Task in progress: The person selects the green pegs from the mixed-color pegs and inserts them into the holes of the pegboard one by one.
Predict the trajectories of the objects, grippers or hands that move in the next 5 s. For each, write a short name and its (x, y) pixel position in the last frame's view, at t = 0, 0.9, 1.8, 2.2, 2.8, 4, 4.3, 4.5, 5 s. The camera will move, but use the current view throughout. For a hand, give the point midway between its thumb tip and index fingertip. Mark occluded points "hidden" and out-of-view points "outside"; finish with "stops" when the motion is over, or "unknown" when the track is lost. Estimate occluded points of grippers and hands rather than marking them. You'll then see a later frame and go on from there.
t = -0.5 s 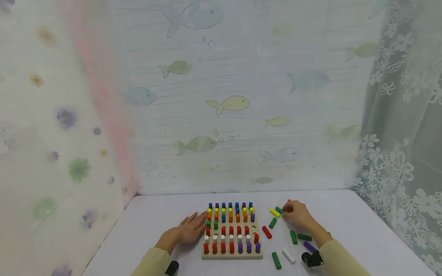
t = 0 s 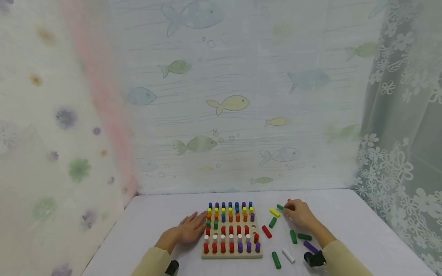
green wooden peg: (281, 207) (279, 206) (262, 213) (253, 214) (243, 217) (231, 220) (228, 222) (226, 223) (224, 223)
right hand: (282, 209) (279, 206) (260, 211) (252, 211) (243, 215) (230, 218) (226, 218) (224, 219) (223, 220)

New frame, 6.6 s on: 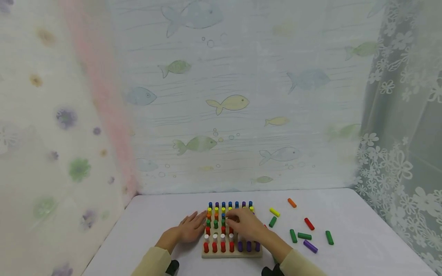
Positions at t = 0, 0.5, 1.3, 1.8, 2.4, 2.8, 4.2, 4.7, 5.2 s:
green wooden peg: (273, 222) (273, 222) (273, 222) (273, 222) (273, 221) (271, 223) (263, 215) (249, 217) (238, 219)
right hand: (223, 219) (236, 216) (266, 214) (270, 218) (270, 220) (271, 224) (261, 214) (247, 215) (236, 216)

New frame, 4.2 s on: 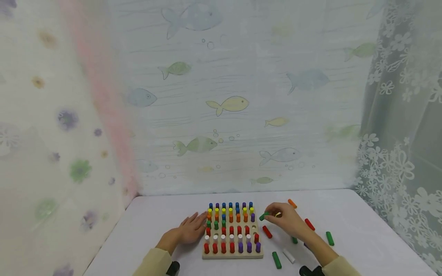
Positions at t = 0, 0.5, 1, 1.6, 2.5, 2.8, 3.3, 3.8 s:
green wooden peg: (264, 216) (250, 218) (239, 220) (235, 223) (231, 224) stops
right hand: (262, 215) (248, 216) (237, 217) (232, 220) (228, 223) (228, 224) (231, 224) (251, 220)

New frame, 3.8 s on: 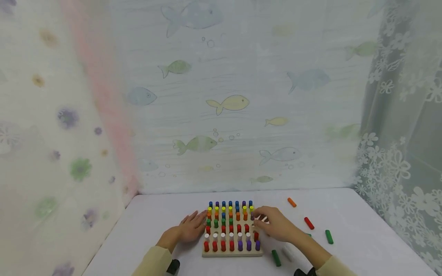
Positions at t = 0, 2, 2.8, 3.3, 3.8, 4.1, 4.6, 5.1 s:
green wooden peg: (329, 237) (328, 240) (320, 235) (312, 225) (297, 215) (287, 212) (271, 212) (255, 215)
right hand: (251, 219) (322, 233) (316, 229) (312, 221) (298, 212) (287, 208) (273, 208) (256, 209)

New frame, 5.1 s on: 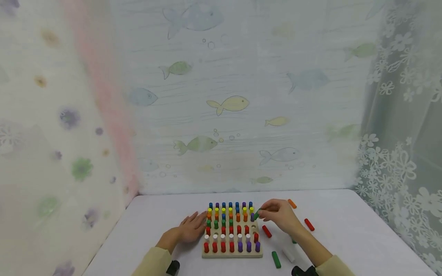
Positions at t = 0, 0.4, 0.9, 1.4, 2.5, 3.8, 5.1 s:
green wooden peg: (256, 215) (247, 217) (241, 220) (239, 223) stops
right hand: (257, 209) (247, 212) (239, 216) (237, 219) (236, 222) (264, 214) (296, 222)

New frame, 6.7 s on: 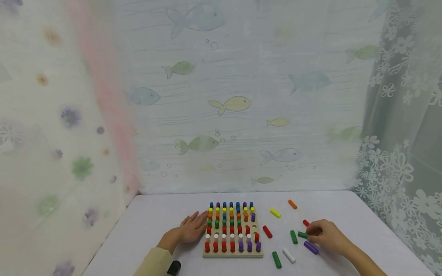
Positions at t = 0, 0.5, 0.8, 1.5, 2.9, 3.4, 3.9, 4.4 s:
green wooden peg: (303, 235) (302, 233) (303, 232) (300, 226) (278, 220) (270, 218) (265, 217) (260, 219)
right hand: (304, 237) (303, 236) (303, 235) (300, 227) (276, 218) (268, 216) (263, 215) (258, 217)

